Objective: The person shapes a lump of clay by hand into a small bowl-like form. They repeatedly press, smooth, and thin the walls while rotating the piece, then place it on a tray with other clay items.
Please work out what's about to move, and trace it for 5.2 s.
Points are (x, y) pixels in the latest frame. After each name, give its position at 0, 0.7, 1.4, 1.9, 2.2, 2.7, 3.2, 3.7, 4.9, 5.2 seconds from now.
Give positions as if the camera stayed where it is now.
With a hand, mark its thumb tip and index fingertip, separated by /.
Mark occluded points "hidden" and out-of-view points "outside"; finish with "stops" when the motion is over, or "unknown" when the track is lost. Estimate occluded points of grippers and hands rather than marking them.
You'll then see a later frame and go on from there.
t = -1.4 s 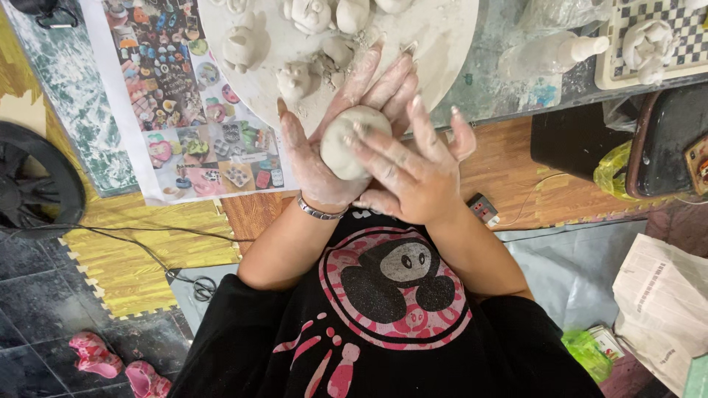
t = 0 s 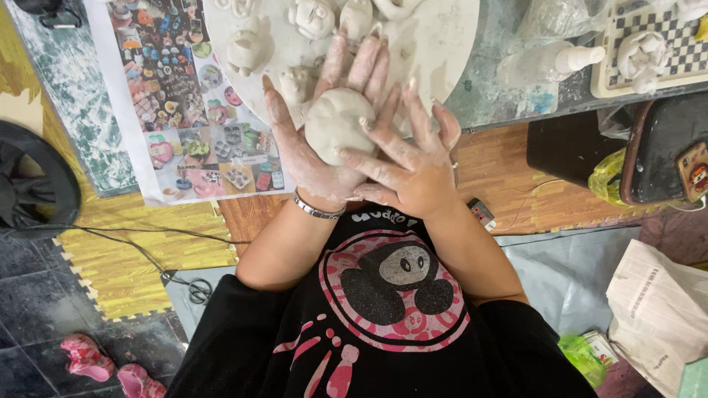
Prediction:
grey clay lump shaped into a small bowl: (341, 127) (364, 134) (437, 108) (404, 132) (404, 136) (409, 137) (418, 129) (397, 139) (401, 152) (405, 139)
left hand: (260, 91)/(343, 31) (301, 101)/(366, 56) (398, 147)/(390, 75) (401, 130)/(387, 112) (399, 126)/(390, 117) (403, 126)/(394, 123) (412, 134)/(384, 136) (400, 131)/(404, 121) (400, 142)/(392, 137) (413, 162)/(397, 126)
right hand: (351, 201)/(344, 156) (360, 194)/(373, 106) (478, 105)/(451, 109) (451, 117)/(435, 142) (448, 116)/(425, 135) (440, 113)/(428, 132) (464, 114)/(444, 139) (431, 120)/(419, 116) (424, 129)/(407, 113) (431, 117)/(422, 111)

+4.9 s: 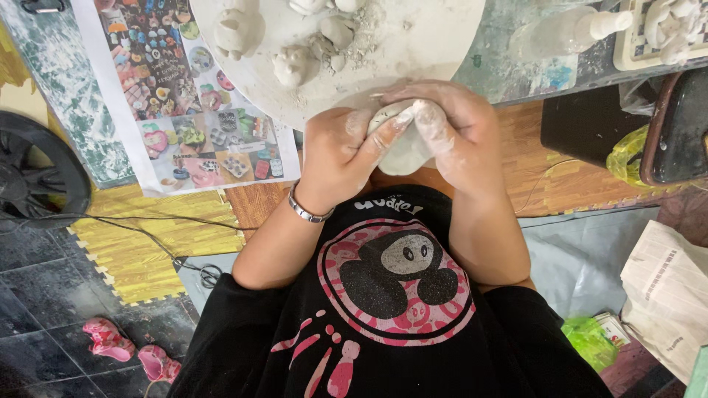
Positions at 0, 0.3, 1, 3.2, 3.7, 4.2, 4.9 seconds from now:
grey clay lump shaped into a small bowl: (400, 137) (406, 122) (411, 111) (409, 86) (400, 66) (395, 73) (401, 73)
left hand: (400, 126)/(391, 120) (414, 148)/(397, 108) (411, 117)/(414, 135) (369, 71)/(416, 53) (352, 48)/(403, 27) (359, 57)/(392, 33) (335, 62)/(394, 45)
right hand: (425, 111)/(407, 94) (433, 97)/(424, 90) (462, 83)/(423, 73) unknown

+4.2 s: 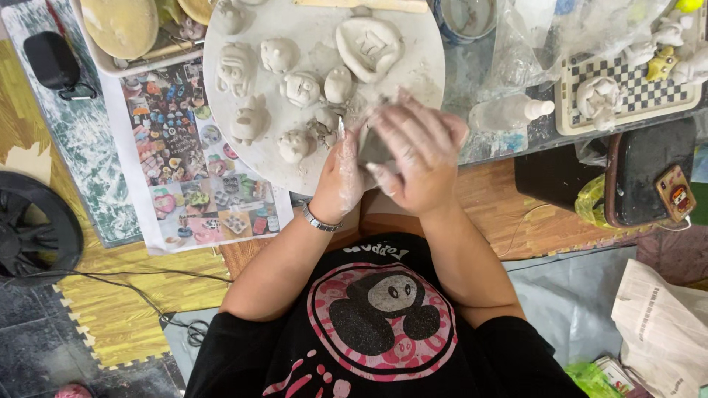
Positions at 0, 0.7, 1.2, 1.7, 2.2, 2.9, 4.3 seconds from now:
grey clay lump shaped into a small bowl: (379, 146) (384, 145) (386, 145) (387, 129) (390, 130) (383, 124) (382, 125)
left hand: (350, 134)/(376, 112) (331, 137)/(379, 119) (339, 141)/(381, 122) (302, 121)/(377, 113) (304, 126)/(384, 109) (316, 117)/(377, 101) (331, 117)/(379, 101)
right hand: (371, 165)/(378, 111) (382, 166)/(379, 118) (401, 151)/(398, 105) (360, 191)/(352, 154) (383, 178)/(389, 120) (382, 183)/(368, 146) (371, 199)/(362, 140)

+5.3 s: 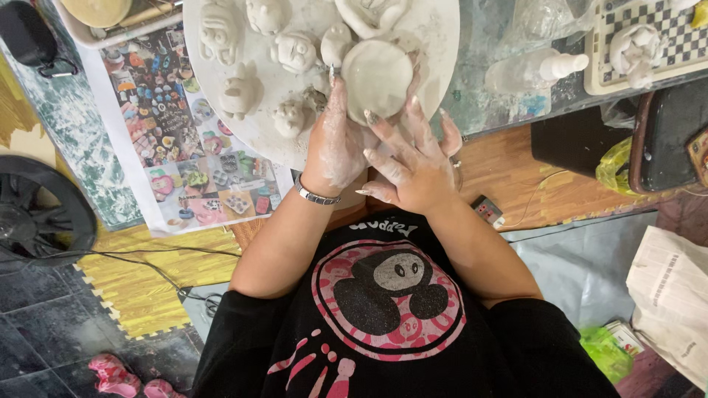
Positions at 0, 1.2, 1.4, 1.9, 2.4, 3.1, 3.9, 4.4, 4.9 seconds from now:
grey clay lump shaped into a small bowl: (377, 82) (384, 97) (386, 100) (376, 100) (389, 123) (385, 116) (391, 122) (383, 143) (392, 140)
left hand: (334, 83)/(372, 64) (328, 105)/(383, 75) (321, 98)/(386, 77) (330, 92)/(369, 76) (348, 96)/(386, 86) (345, 92)/(383, 83) (355, 93)/(387, 84) (351, 111)/(381, 103) (364, 109)/(389, 108)
right hand: (358, 191)/(365, 146) (352, 141)/(423, 62) (351, 137)/(426, 77) (380, 162)/(456, 109) (413, 142)/(453, 72) (413, 133)/(478, 87) (413, 135)/(475, 109) (422, 163)/(397, 104) (420, 103)/(410, 99)

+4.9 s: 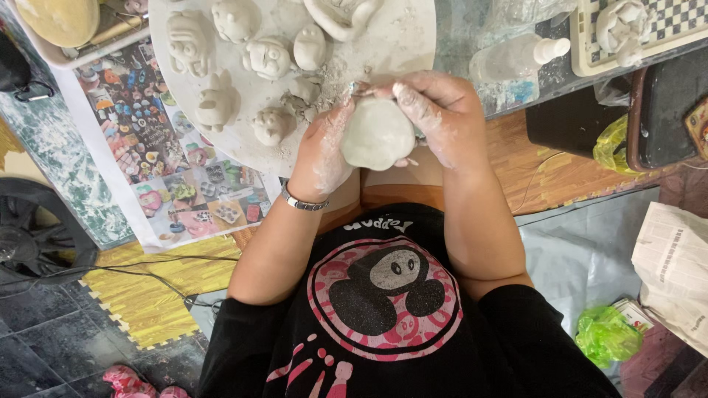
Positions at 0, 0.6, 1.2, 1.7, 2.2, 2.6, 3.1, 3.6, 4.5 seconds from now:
grey clay lump shaped into a small bowl: (377, 133) (379, 127) (381, 121) (383, 124) (382, 129) (390, 139) (390, 135) (386, 114) (388, 121)
left hand: (346, 103)/(373, 99) (332, 100)/(377, 101) (351, 102)/(376, 102) (343, 101)/(381, 90) (349, 110)/(376, 102) (358, 118)/(385, 113) (365, 117)/(380, 108) (351, 118)/(372, 96) (356, 121)/(378, 96)
right hand: (402, 93)/(392, 90) (380, 122)/(372, 94) (372, 113)/(381, 85) (367, 167)/(381, 78) (373, 167)/(374, 90) (382, 179)/(372, 96) (379, 182)/(371, 87) (357, 168)/(391, 58) (360, 160)/(381, 75)

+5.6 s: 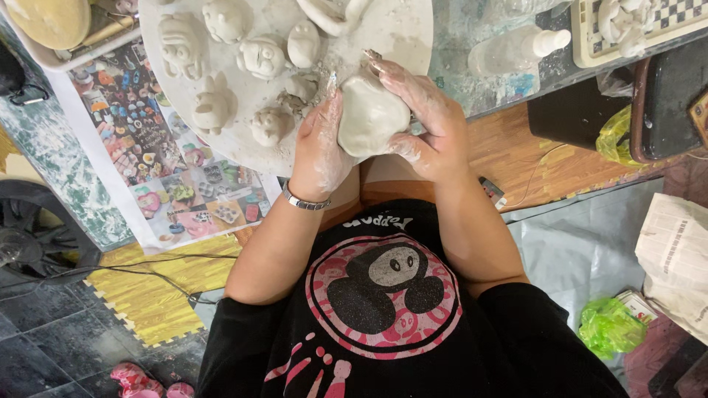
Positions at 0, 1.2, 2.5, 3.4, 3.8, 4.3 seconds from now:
grey clay lump shaped into a small bowl: (373, 115) (376, 114) (383, 131) (380, 117) (385, 112) (372, 114)
left hand: (333, 97)/(361, 88) (336, 98)/(363, 83) (362, 119)/(382, 105) (364, 126)/(379, 85) (360, 124)/(373, 87) (343, 112)/(359, 81)
right hand: (385, 145)/(386, 78) (359, 158)/(379, 76) (373, 114)/(371, 88) (408, 80)/(400, 50) (379, 96)/(443, 25) (400, 91)/(431, 22)

